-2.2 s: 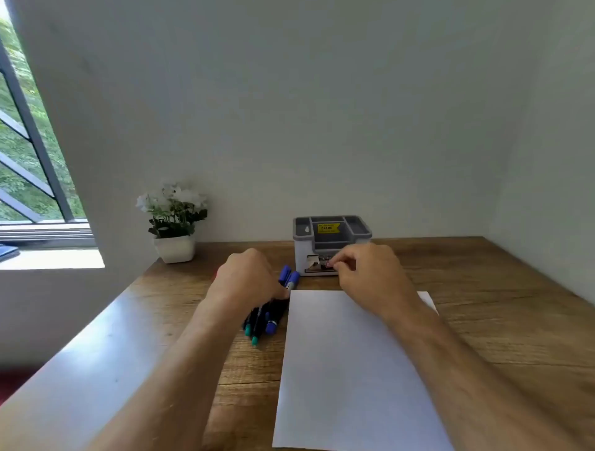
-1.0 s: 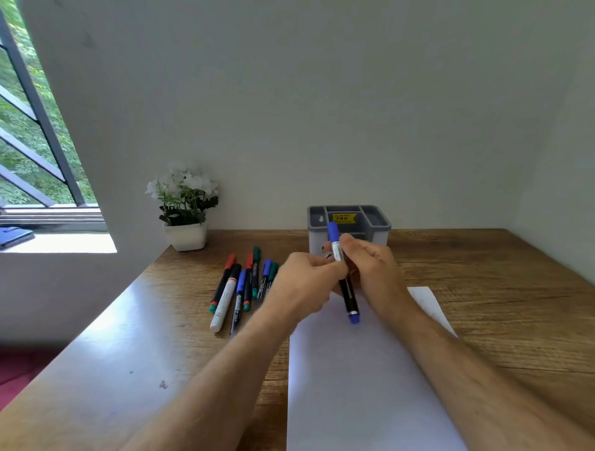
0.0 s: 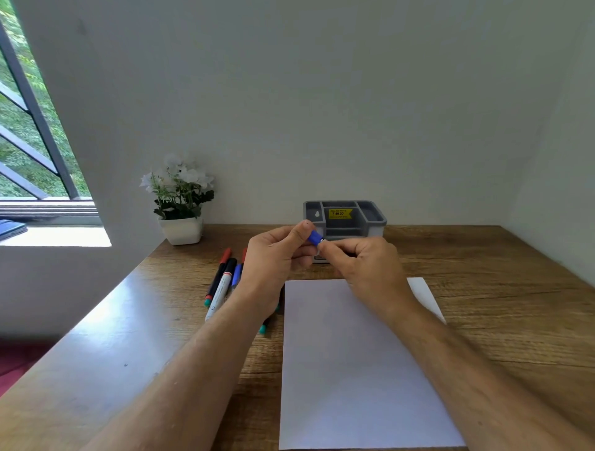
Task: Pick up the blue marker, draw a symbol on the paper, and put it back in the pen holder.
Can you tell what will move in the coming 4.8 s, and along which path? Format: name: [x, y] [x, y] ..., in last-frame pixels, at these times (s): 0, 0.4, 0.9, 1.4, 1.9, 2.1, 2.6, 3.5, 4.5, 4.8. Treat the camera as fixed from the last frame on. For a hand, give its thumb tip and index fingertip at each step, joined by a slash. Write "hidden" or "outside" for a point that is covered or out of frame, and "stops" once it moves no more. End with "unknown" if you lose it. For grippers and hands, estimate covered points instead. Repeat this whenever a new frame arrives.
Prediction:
thick blue permanent marker: [325, 245] [331, 240] [364, 259] [382, 254] [351, 266] [341, 260] [334, 264] [335, 266] [357, 254] [370, 245]
left hand: [308, 224]/[315, 230] [286, 215]/[297, 220] [334, 301]/[340, 283] [341, 310]/[340, 288] [303, 293]/[308, 286] [302, 288]/[307, 283] [306, 288]/[308, 282] [305, 287]/[308, 281] [309, 233]/[318, 237] [297, 229]/[317, 211]
right hand: [322, 242]/[318, 247] [327, 238]/[326, 247] [361, 228]/[354, 210] [354, 231]/[343, 246] [319, 279]/[320, 279] [313, 279]/[323, 284] [308, 279]/[320, 285] [306, 280]/[318, 286] [325, 259]/[333, 265] [348, 238]/[348, 238]

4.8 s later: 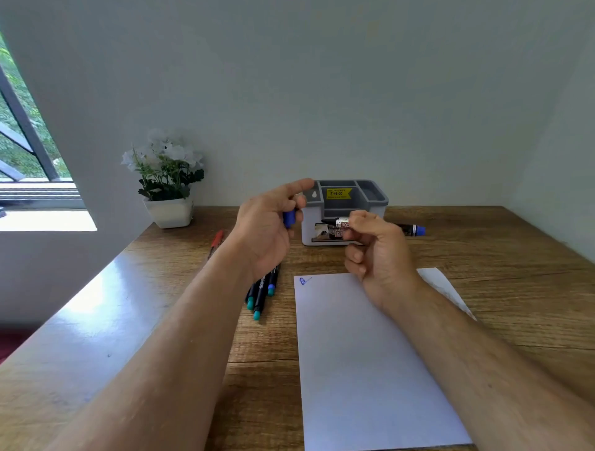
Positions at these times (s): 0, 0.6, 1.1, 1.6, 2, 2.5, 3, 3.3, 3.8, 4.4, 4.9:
thick blue permanent marker: [372, 226] [355, 215] [349, 217] [331, 215] [332, 224] [330, 219] [311, 160] [318, 138] [326, 161] [326, 170] [324, 168]
left hand: [294, 210]/[314, 190] [294, 199]/[292, 187] [295, 198]/[296, 189] [294, 196]/[287, 193] [292, 203]/[288, 202] [316, 207]/[291, 191] [313, 156]/[280, 124] [319, 130]/[300, 100] [327, 159]/[324, 132] [333, 161]/[321, 140] [315, 157]/[305, 160]
right hand: [348, 218]/[348, 219] [362, 214]/[354, 214] [357, 215]/[347, 215] [341, 220]/[339, 220] [341, 221]/[338, 230] [344, 217]/[339, 228] [370, 203]/[351, 226] [362, 201]/[345, 228] [354, 199]/[341, 225] [350, 199]/[341, 230] [348, 202]/[343, 237]

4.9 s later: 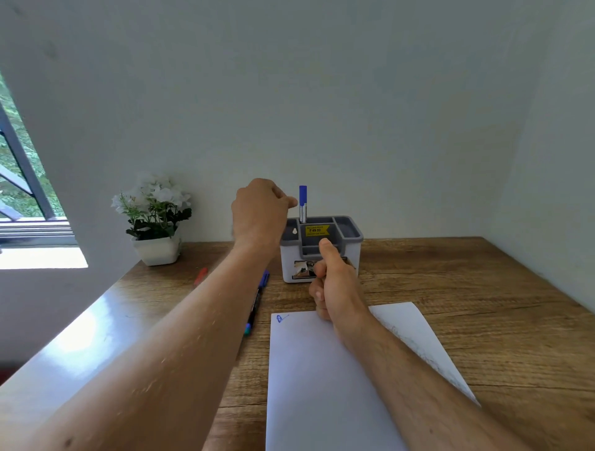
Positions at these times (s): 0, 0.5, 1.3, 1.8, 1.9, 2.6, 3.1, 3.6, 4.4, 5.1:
slim blue marker with teal end: [240, 316] [240, 316] [251, 296] [239, 229] [252, 238] [294, 256] [277, 251] [304, 260] [286, 281] [311, 291]
left hand: [293, 197]/[284, 200] [270, 279]/[249, 274] [273, 282]/[253, 281] [286, 220]/[279, 230] [292, 225]/[285, 237] [313, 255]/[311, 260] [291, 232]/[291, 228] [272, 239]/[269, 231] [283, 284]/[283, 282] [282, 320]/[282, 311]
right hand: [322, 240]/[318, 274] [323, 241]/[314, 280] [323, 243]/[311, 279] [328, 244]/[311, 276] [329, 242]/[310, 272] [312, 239]/[299, 243] [299, 250]/[299, 257] [313, 256]/[313, 259] [302, 271]/[297, 267] [298, 296]/[298, 298]

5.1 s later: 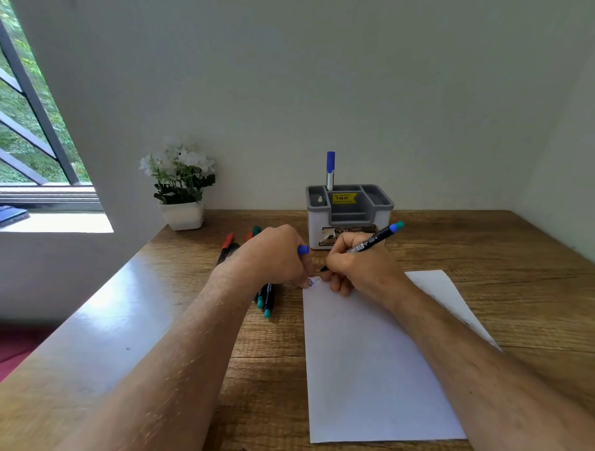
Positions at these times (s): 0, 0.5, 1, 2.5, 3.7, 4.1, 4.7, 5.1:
slim blue marker with teal end: [364, 245] [354, 245] [356, 245] [391, 232] [354, 229] [329, 221] [330, 222] [330, 205]
left hand: [311, 283]/[312, 275] [314, 281]/[312, 275] [314, 282]/[312, 274] [303, 242]/[312, 235] [321, 233]/[325, 225] [299, 205]/[291, 202] [301, 201]/[290, 193] [315, 190]/[295, 165]
right hand: [328, 261]/[329, 263] [318, 262]/[331, 270] [320, 260]/[332, 269] [356, 232]/[351, 231] [369, 222]/[353, 224] [350, 228]/[348, 232] [353, 221]/[338, 236] [374, 209]/[353, 219]

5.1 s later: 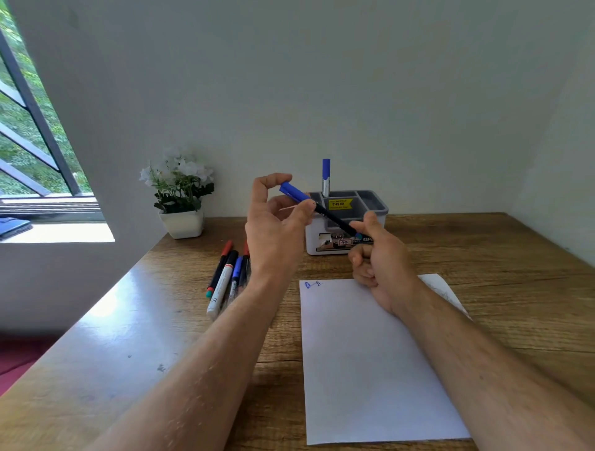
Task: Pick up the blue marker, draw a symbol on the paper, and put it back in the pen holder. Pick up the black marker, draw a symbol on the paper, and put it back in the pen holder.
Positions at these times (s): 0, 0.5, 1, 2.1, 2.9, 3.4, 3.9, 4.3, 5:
slim blue marker with teal end: [324, 212] [297, 174] [309, 184] [314, 190] stops
black marker with teal end: [268, 301] [268, 301] [268, 301] [268, 301] [268, 301] [271, 303] [277, 268] [320, 237] [332, 254]
left hand: [309, 199]/[289, 174] [294, 169]/[277, 134] [307, 183]/[300, 153] [283, 253]/[269, 253] [285, 257]/[265, 254] [289, 258]/[273, 254] [288, 219]/[277, 233] [310, 198]/[313, 204] [309, 215]/[317, 217]
right hand: [367, 215]/[347, 225] [362, 213]/[339, 232] [355, 214]/[335, 235] [346, 210]/[328, 246] [342, 209]/[328, 248] [337, 210]/[324, 250] [333, 212]/[321, 251] [322, 218]/[328, 207] [323, 230]/[324, 226]

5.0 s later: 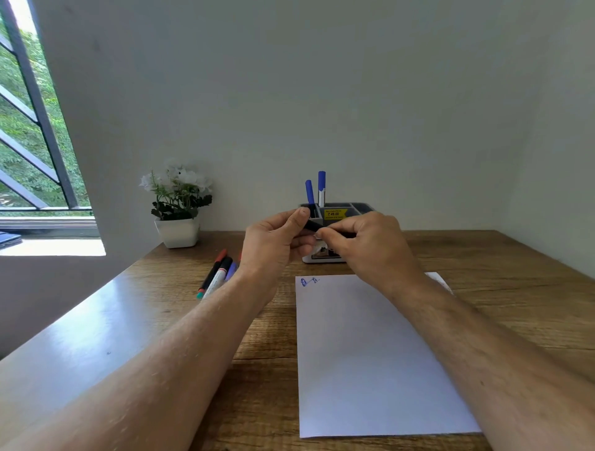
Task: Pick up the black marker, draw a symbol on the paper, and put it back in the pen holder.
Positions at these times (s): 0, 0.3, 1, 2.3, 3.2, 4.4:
black marker with teal end: [329, 232] [332, 230] [337, 202] [354, 248] [355, 247] [374, 234]
left hand: [306, 212]/[314, 216] [304, 214]/[309, 216] [286, 206]/[303, 193] [310, 283]/[311, 274] [312, 286]/[315, 277] [311, 268]/[315, 259]
right hand: [320, 227]/[321, 226] [315, 225]/[329, 237] [336, 206]/[326, 205] [321, 267]/[329, 277] [320, 264]/[331, 276] [335, 249]/[342, 256]

